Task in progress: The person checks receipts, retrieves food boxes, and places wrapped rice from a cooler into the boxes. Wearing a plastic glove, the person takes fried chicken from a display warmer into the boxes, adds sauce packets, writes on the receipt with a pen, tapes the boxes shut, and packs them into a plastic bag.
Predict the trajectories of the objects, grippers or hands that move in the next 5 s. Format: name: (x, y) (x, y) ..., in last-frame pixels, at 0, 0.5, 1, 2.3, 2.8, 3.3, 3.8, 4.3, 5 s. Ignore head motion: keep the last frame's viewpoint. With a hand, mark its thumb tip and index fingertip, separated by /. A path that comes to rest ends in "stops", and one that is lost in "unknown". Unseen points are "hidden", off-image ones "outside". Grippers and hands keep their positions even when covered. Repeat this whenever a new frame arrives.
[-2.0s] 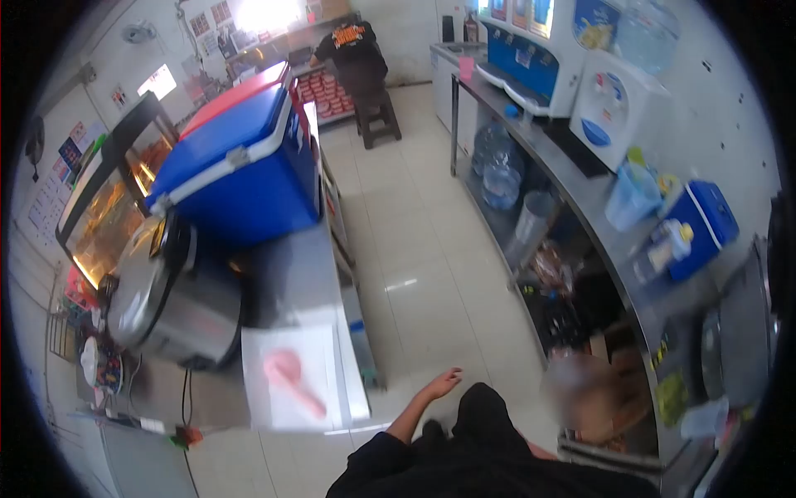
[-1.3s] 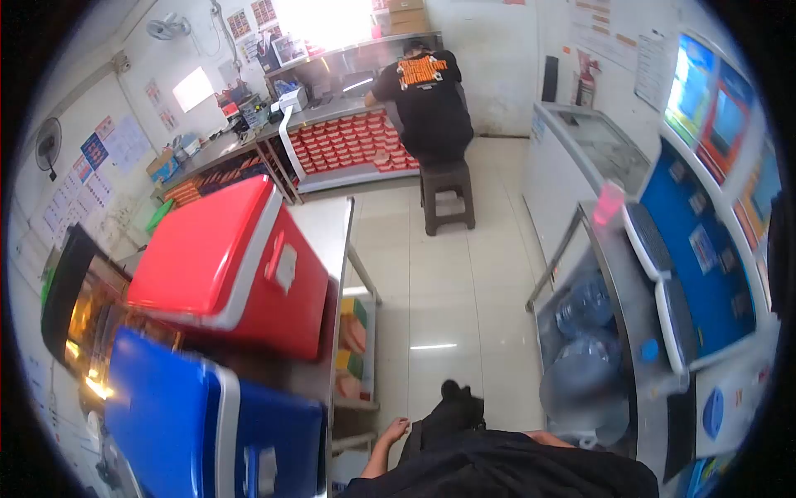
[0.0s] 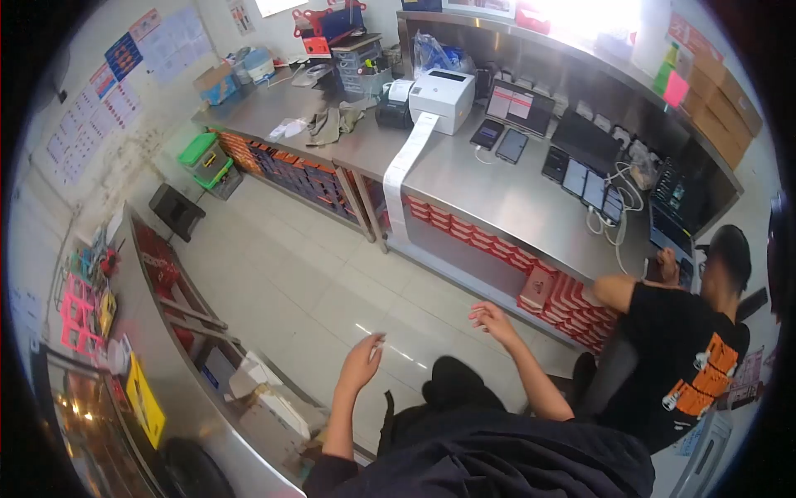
printed paper receipt: (399, 90) (399, 90) (397, 87) (421, 144) (438, 139) (441, 128) (438, 117) (441, 120) (472, 98)
left hand: (381, 349)/(382, 336) (336, 173)/(339, 169) (357, 110)/(362, 108) (437, 132)/(441, 136) (437, 121)/(443, 127) (438, 110)/(442, 121) (436, 93)/(439, 103) (441, 97)/(445, 105) (469, 76)/(469, 84)
right hand: (478, 314)/(471, 306) (396, 132)/(396, 130) (393, 83)/(414, 81) (398, 138)/(396, 141) (452, 130)/(460, 131) (456, 114)/(452, 120) (427, 118)/(431, 122) (427, 121)/(433, 123) (462, 106)/(463, 109)

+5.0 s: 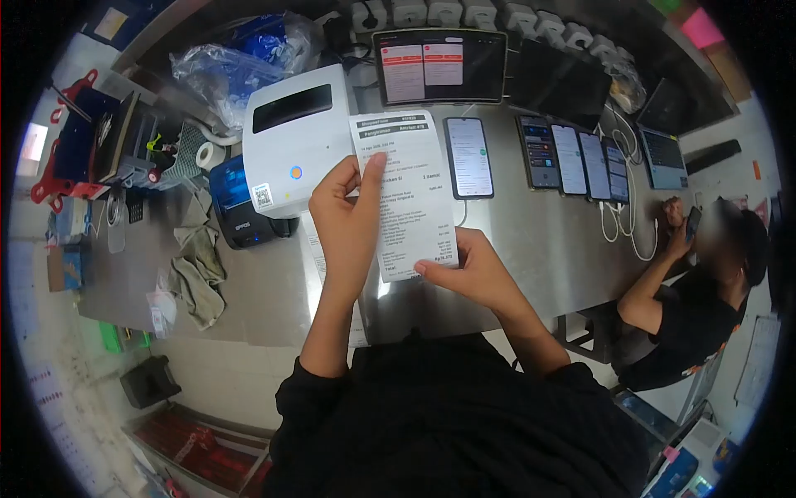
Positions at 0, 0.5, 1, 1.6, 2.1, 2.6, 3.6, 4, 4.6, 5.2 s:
printed paper receipt: (405, 194) (364, 200) (333, 237) (375, 269) (359, 323) (319, 462) (328, 485) (318, 490) (311, 494) (365, 471)
left hand: (380, 160)/(384, 170) (335, 174)/(340, 179) (299, 222)/(306, 219) (347, 250)/(351, 249) (332, 309)/(338, 307) (301, 456)/(303, 450) (329, 497)/(330, 485) outside/(320, 486) outside/(305, 492) (378, 488)/(350, 473)
right hand: (419, 272)/(412, 251) (425, 146)/(427, 135) (423, 63)/(432, 39) (429, 210)/(409, 204) (354, 294)/(345, 281) (305, 454)/(296, 444) (323, 471)/(330, 469) (316, 480)/(326, 477) (311, 493)/(306, 488) (378, 474)/(377, 458)

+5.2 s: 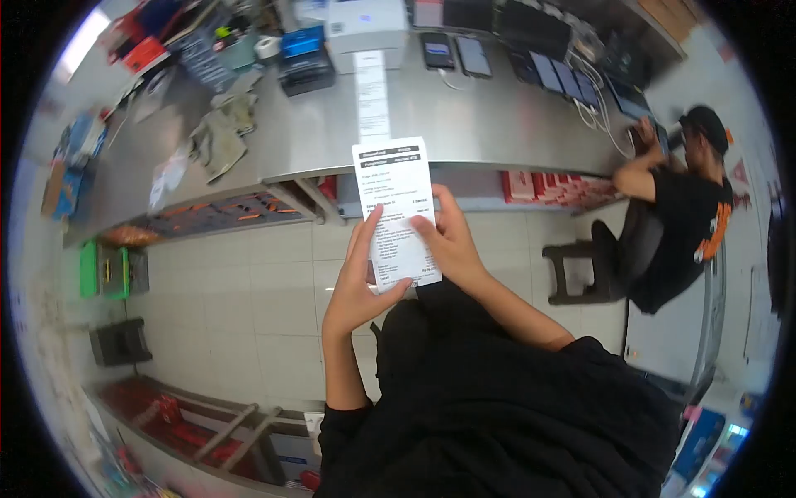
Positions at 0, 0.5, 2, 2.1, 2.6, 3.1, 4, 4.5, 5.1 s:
printed paper receipt: (398, 214) (539, 193) (469, 205) (473, 193) (485, 175) (467, 165) (394, 130) (398, 137) (357, 188)
red and white food box: (517, 186) (517, 186) (521, 181) (522, 183) (510, 183) (460, 224) (362, 195) (371, 190) (380, 273)
red and white food box: hidden hidden (511, 186) (511, 186) (503, 199) (465, 258) (420, 207) (437, 183) (450, 249)
left hand: (408, 278)/(378, 206) (526, 245)/(506, 156) (467, 214)/(471, 205) (476, 197)/(475, 192) (498, 183)/(496, 190) (446, 255)/(451, 256) (395, 148)/(400, 151) (394, 141)/(397, 145) (375, 201)/(374, 196)
right hand: (417, 215)/(415, 197) (559, 227)/(540, 227) (525, 191)/(530, 198) (526, 190)/(531, 194) (512, 195)/(509, 194) (498, 273)/(498, 241) (458, 21)/(455, 13) (452, 26)/(444, 13) (486, 107)/(424, 81)

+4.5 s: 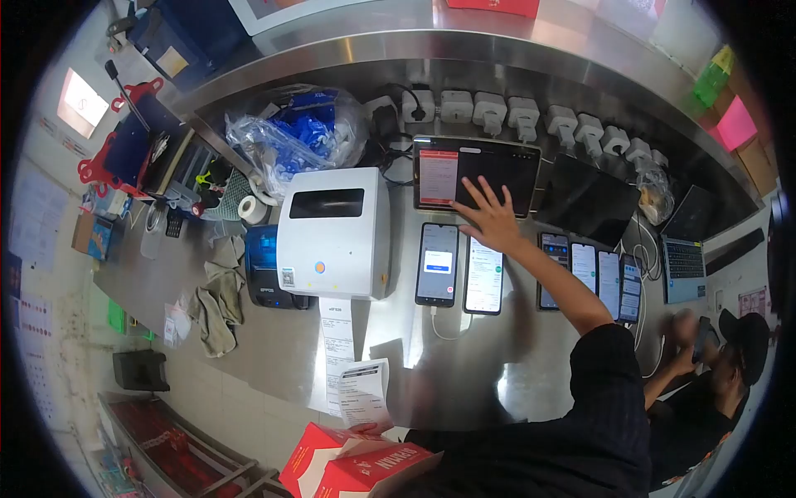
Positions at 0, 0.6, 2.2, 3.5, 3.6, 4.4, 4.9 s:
printed paper receipt: (364, 395) (315, 450) outside outside outside outside outside
red and white food box: (326, 456) outside outside outside outside stops
red and white food box: (377, 471) outside outside outside outside outside outside
left hand: (356, 407)/(364, 398) (326, 469)/(330, 455) outside outside outside outside outside
right hand: (462, 227)/(456, 202) (394, 497)/(345, 459) outside outside outside outside outside

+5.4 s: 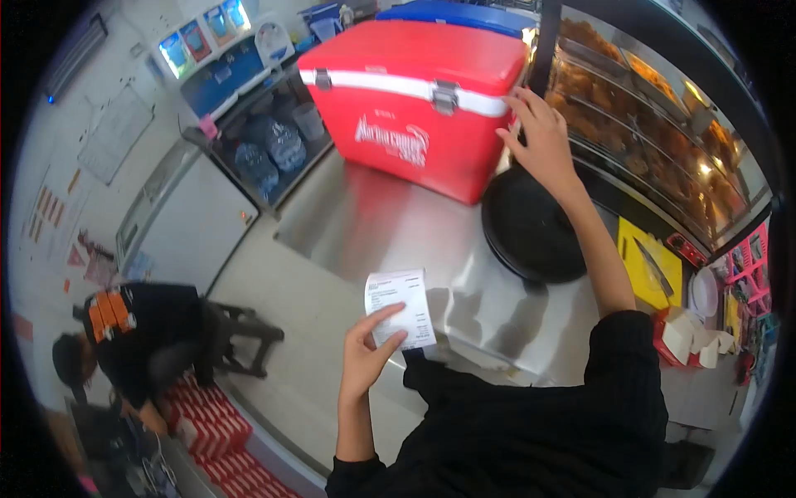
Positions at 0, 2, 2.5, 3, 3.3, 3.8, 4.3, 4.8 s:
printed paper receipt: (399, 310) hidden outside (371, 33) (575, 187) (644, 294) (640, 326) (670, 341)
red and white food box: (709, 347) (709, 347) (709, 347) (709, 347) (709, 347) (709, 347) (709, 347) (716, 381)
red and white food box: (674, 337) (674, 337) (674, 337) (674, 337) (674, 337) (669, 345) (670, 352) (688, 369)
red cooler lid: (413, 60) hidden (452, 4) (453, 55) stops
white wrapped rice ball: hidden hidden (374, 48) (571, 398) (649, 405) (657, 347) (664, 351) (684, 372)
white wrapped rice ball: hidden hidden (356, 40) (583, 432) (656, 428) (674, 356) (718, 359) (713, 385)

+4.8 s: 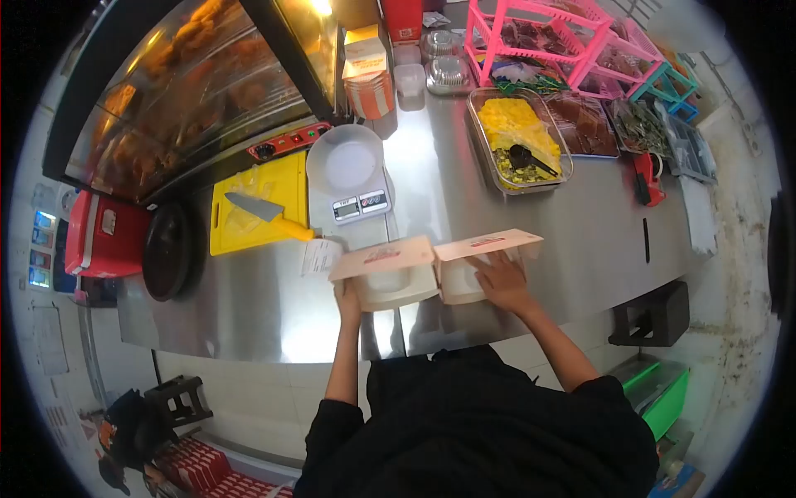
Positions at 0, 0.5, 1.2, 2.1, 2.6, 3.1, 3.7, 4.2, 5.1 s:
printed paper receipt: (321, 258) (356, 330) (412, 316) stops
red and white food box: (483, 266) (498, 255) stops
red and white food box: (388, 274) (399, 267) (413, 263) stops
white wrapped rice ball: (387, 280) (396, 273) (404, 275) (405, 271) (405, 269) (405, 269) (405, 269) hidden hidden
white wrapped rice ball: (476, 276) (493, 261) (493, 261) (493, 261) (493, 261) (493, 261) (493, 261) hidden hidden
yellow-handled knife: (269, 214) (269, 214) (269, 214) (286, 200) (292, 205) stops
left hand: (341, 271)/(343, 264) (362, 359)/(353, 333) (367, 332)/(358, 309) (234, 256)/(231, 255) (251, 308)/(250, 307) (250, 329)/(245, 325) (235, 349)/(228, 348) (182, 326)/(180, 317) (158, 340)/(153, 348)
right hand: (478, 276)/(469, 255) (420, 300)/(416, 293) (416, 303)/(412, 296) (300, 240)/(302, 225) (253, 306)/(252, 303) (257, 286)/(240, 277) (258, 261)/(249, 236) (150, 208)/(147, 205) (104, 185)/(101, 173)

